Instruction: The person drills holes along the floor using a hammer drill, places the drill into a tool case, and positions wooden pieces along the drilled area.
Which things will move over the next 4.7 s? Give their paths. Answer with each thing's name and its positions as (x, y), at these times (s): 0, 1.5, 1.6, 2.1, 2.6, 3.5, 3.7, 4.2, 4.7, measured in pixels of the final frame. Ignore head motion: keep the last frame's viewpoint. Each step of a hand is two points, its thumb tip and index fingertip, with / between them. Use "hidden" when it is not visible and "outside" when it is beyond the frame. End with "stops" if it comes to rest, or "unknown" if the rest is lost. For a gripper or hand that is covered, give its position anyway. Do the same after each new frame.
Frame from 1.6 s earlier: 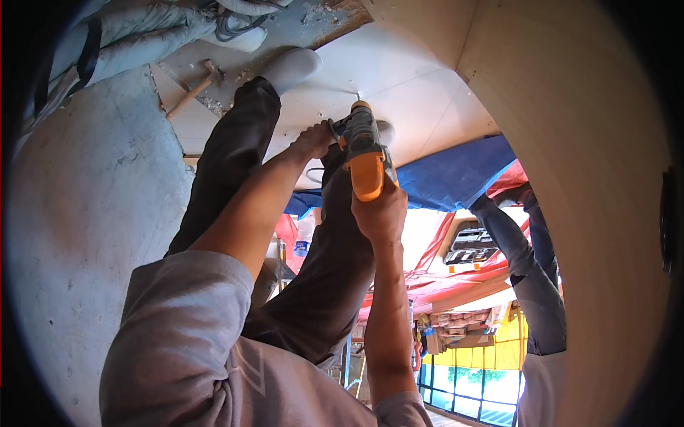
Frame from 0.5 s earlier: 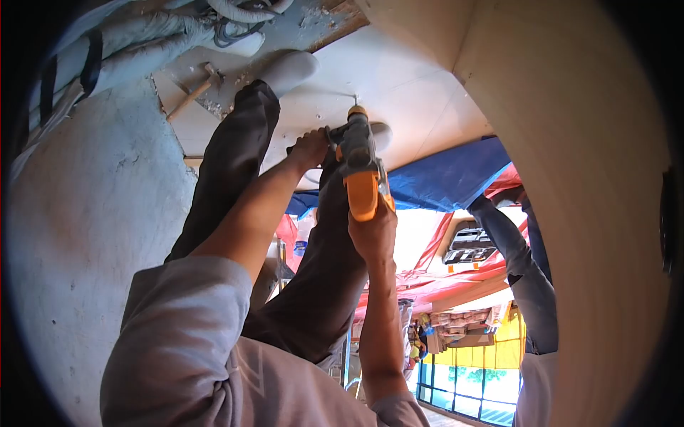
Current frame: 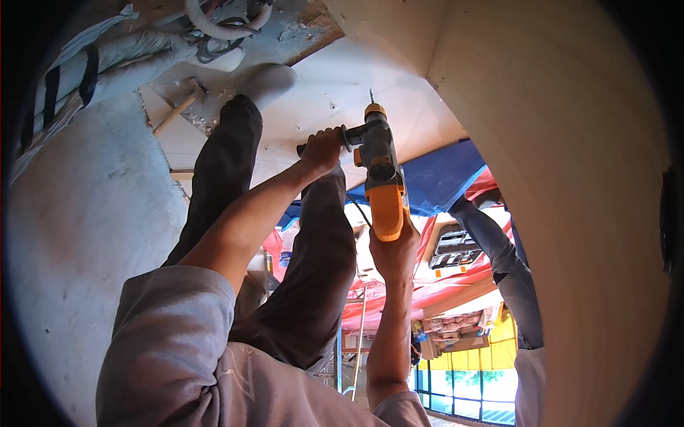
orange and gray hammer drill: (382, 171) (388, 155) (390, 154) (389, 152) (386, 141) (395, 141) (396, 141) (400, 152) (394, 149)
left hand: (337, 145)/(337, 138) (342, 138)/(343, 131) (344, 133)/(345, 128) (341, 136)/(344, 129) (340, 133)/(343, 124) (341, 125)/(343, 115) stops
right hand: (376, 221)/(388, 207) (384, 201)/(396, 183) (386, 198)/(399, 180) (387, 199)/(398, 180) (382, 172)/(395, 162) (391, 169)/(402, 159) (395, 172)/(404, 163) (400, 184)/(410, 172) (396, 181)/(403, 170)

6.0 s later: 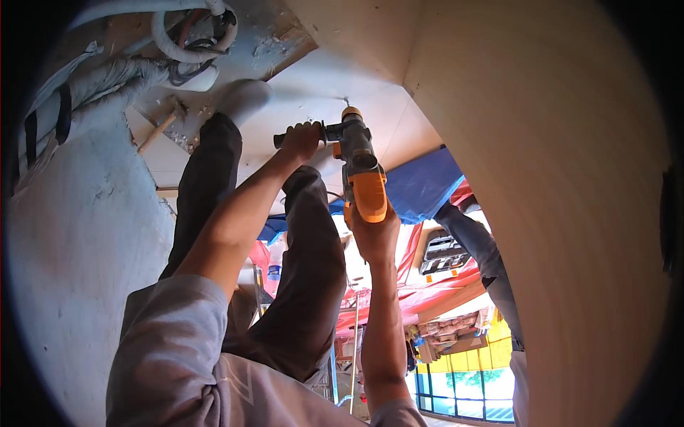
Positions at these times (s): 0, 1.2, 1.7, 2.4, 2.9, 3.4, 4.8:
orange and gray hammer drill: (361, 164) (400, 155) (371, 215) (299, 328) (311, 352) (332, 373) (465, 271)
left hand: (312, 140)/(314, 133) (343, 130)/(350, 120) (319, 194)/(321, 168) (159, 143)/(169, 133) (152, 201)/(154, 182) (349, 371)/(359, 365) (422, 279)/(423, 271)
right hand: (355, 203)/(366, 191) (398, 205)/(409, 188) (368, 283)/(381, 265) (286, 361)/(296, 353) (300, 373)/(305, 367) (329, 389)/(330, 387) (463, 292)/(465, 289)

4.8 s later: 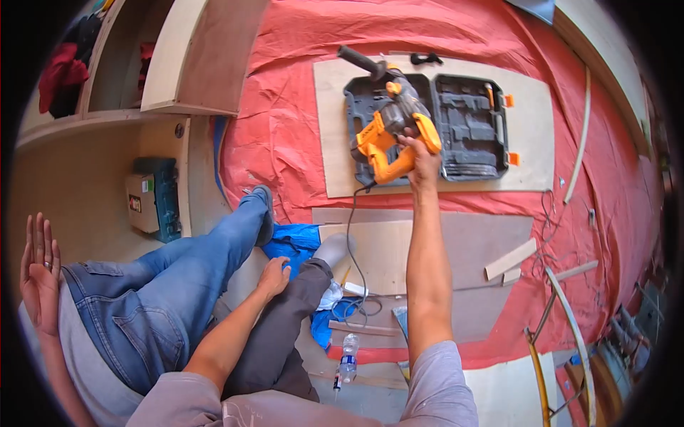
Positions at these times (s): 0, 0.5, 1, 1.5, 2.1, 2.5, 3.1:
orange and gray hammer drill: (399, 123) (407, 141) stops
left hand: (288, 268)/(287, 260) (279, 273)/(276, 267) (342, 279)/(331, 260) outside (456, 417)/(445, 416) (472, 412)/(469, 408) outside
right hand: (407, 138)/(413, 128) (427, 178)/(429, 179) (506, 335)/(505, 331) (563, 336)/(562, 330) (544, 295)/(556, 269) (541, 316)/(531, 299) (368, 319)/(362, 305)

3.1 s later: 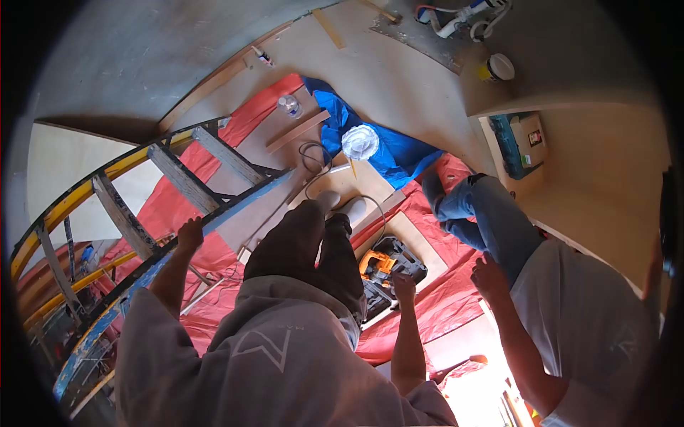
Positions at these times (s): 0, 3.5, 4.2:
short reddish wooden strip: (298, 130) hidden (355, 75)

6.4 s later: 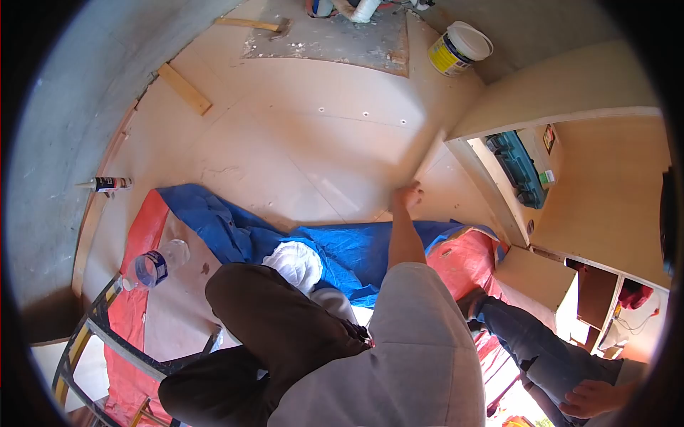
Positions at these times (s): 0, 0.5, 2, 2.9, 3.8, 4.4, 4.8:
short reddish wooden strip: hidden (285, 147) (283, 155) (291, 156) (308, 166) (316, 182) (312, 184)

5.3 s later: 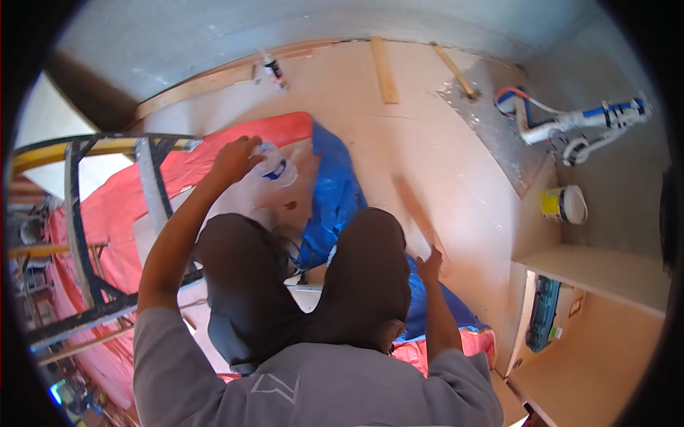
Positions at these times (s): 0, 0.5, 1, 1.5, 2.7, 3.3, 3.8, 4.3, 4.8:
short reddish wooden strip: (421, 222) (420, 217) (416, 218) (409, 196) (244, 163) stops
clear water bottle with blue label: (273, 164) (228, 125) (240, 90) (247, 85) (241, 82) stops
left hand: (261, 159)/(256, 144) (212, 106)/(202, 103) (226, 70)/(219, 67) (240, 84)/(232, 70) (239, 147)/(239, 135) (142, 197)/(148, 178) (101, 203)/(108, 196) (93, 226)/(102, 219) (87, 300)/(98, 287)
right hand: (417, 258)/(434, 245) (426, 252)/(443, 237) (422, 250)/(439, 237) (425, 224)/(432, 216) (242, 185)/(253, 173) (333, 370)/(347, 377) outside outside outside

